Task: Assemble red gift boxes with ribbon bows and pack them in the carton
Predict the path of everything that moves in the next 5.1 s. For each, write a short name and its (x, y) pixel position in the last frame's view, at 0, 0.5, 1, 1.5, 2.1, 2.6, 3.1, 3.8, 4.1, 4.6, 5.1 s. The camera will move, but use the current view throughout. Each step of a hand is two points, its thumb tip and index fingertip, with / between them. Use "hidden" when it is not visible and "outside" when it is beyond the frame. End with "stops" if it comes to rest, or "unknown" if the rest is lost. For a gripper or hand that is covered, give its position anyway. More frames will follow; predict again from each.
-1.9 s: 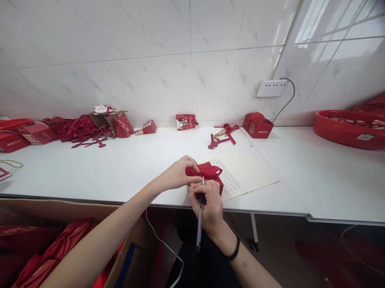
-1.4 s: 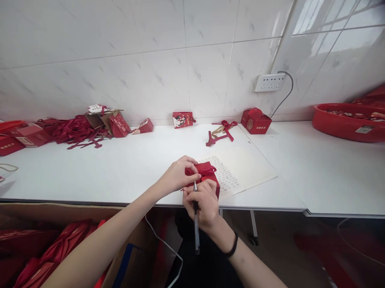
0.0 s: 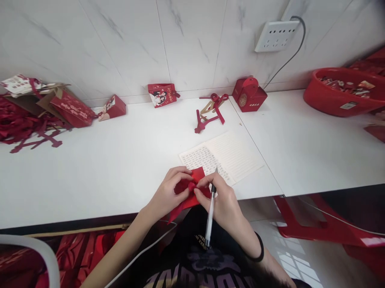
plain red gift box with ribbon bow: (193, 187) (198, 192) (197, 196) (198, 189) (199, 189) (200, 189) (198, 189) (195, 190) stops
clear pen with black grip: (211, 210) (218, 212) (231, 193) (237, 191) (234, 206) (244, 214) (248, 195) (225, 190) (226, 189) (231, 190) (228, 188)
left hand: (189, 187)/(192, 184) (195, 187)/(197, 186) (194, 189)/(197, 185) (196, 185)/(199, 185) (195, 187)/(196, 188) (197, 186)/(195, 188) (195, 190)/(193, 183) (181, 187)/(182, 189) (178, 184)/(181, 181) (180, 186)/(181, 185) (179, 184)/(177, 199)
right hand: (200, 190)/(202, 188) (203, 193)/(206, 192) (201, 183)/(208, 180) (213, 177)/(217, 174) (214, 187)/(220, 189) (218, 196)/(230, 197) (218, 182)/(225, 178) (208, 178)/(211, 174) (207, 176)/(211, 173) (205, 182)/(212, 173) (208, 174)/(214, 175)

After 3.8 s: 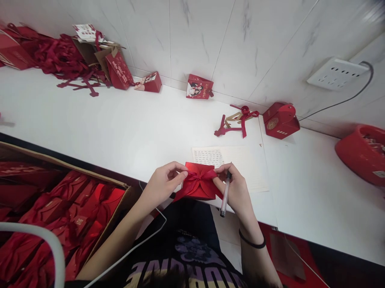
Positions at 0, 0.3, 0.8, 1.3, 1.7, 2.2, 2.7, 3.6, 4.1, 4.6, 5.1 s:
plain red gift box with ribbon bow: (199, 181) (199, 180) (199, 180) (199, 180) (199, 180) (202, 181) (202, 182) (201, 180) (202, 180) (200, 181) (209, 182)
clear pen with black grip: (226, 193) (227, 192) (232, 195) (230, 193) (239, 195) (236, 216) (244, 228) (223, 182) (226, 200) (242, 200) (224, 204)
left hand: (189, 172)/(187, 175) (188, 168)/(189, 167) (187, 171)/(188, 171) (186, 170)/(179, 182) (184, 172)/(181, 174) (199, 179)/(199, 180) (199, 178)/(199, 180) (191, 171)/(185, 176) (191, 168)/(187, 174) (185, 170)/(184, 168) (204, 202)/(210, 207)
right hand: (214, 175)/(218, 174) (215, 174)/(219, 173) (212, 177)/(220, 173) (216, 173)/(220, 176) (222, 175)/(226, 181) (216, 191)/(224, 196) (222, 198)/(230, 204) (215, 165)/(223, 171) (218, 177)/(226, 184) (228, 182)/(236, 180) (208, 198)/(227, 190)

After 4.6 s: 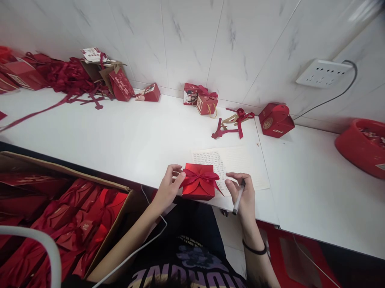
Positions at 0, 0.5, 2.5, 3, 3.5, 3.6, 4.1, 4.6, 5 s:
plain red gift box with ribbon bow: (199, 181) (205, 180) (23, 227) (39, 227) (55, 255) (59, 255) (90, 237) hidden hidden
clear pen with black grip: (239, 197) (221, 201) hidden hidden (231, 200) (227, 204) (226, 207) (274, 208) (261, 194)
left hand: (183, 170)/(183, 169) (201, 199)/(207, 203) outside/(41, 208) outside/(33, 238) (58, 266)/(24, 240) (71, 263)/(41, 243) (97, 248)/(89, 231) (134, 184)/(133, 166) (230, 169)/(226, 158)
right hand: (224, 180)/(233, 179) (205, 196)/(223, 187) unknown

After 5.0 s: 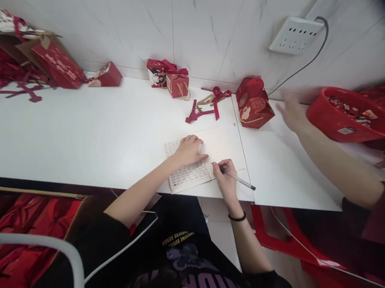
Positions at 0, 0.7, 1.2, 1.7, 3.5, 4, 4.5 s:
clear pen with black grip: (236, 178) (205, 176) (204, 177) (205, 177) hidden hidden hidden
red gift box with gold cord handles and bow: (178, 83) (178, 83) (178, 83) (178, 83) (178, 83) (174, 83) (189, 78)
left hand: (206, 157)/(202, 145) (212, 158)/(208, 143) (212, 157)/(209, 144) (212, 157)/(208, 144) (186, 118)/(186, 108) (175, 87)/(166, 71) (185, 85)/(169, 56)
right hand: (214, 163)/(218, 168) (185, 170)/(194, 180) (184, 174)/(193, 182) (186, 174)/(195, 181) unknown

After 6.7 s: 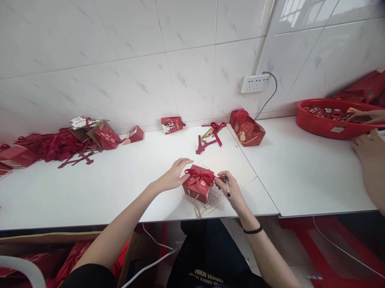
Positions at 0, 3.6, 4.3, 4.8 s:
clear pen with black grip: (227, 186) (244, 208) (233, 202) (225, 197)
right hand: (215, 175)/(218, 176) (233, 192)/(236, 192) (208, 195)/(217, 201) (206, 193)/(216, 201)

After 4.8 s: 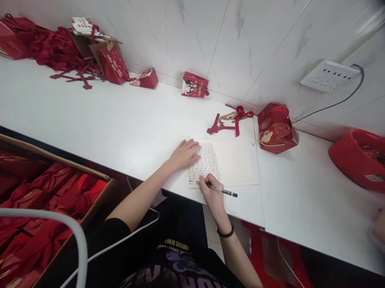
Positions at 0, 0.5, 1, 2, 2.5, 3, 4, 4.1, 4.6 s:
clear pen with black grip: (219, 190) (218, 187) (219, 186) (203, 185) (210, 180) (216, 177) (223, 169) stops
red gift box with round gold emblem and bow: outside outside outside outside (174, 96) (171, 129) (95, 161) (92, 163) (144, 162)
left hand: (199, 157)/(201, 149) (200, 157)/(201, 149) (199, 157)/(201, 149) (182, 141)/(185, 137) (175, 105)/(166, 86) (169, 138)/(164, 117) (151, 142)/(149, 152) (154, 147)/(151, 156) (152, 152)/(154, 151)

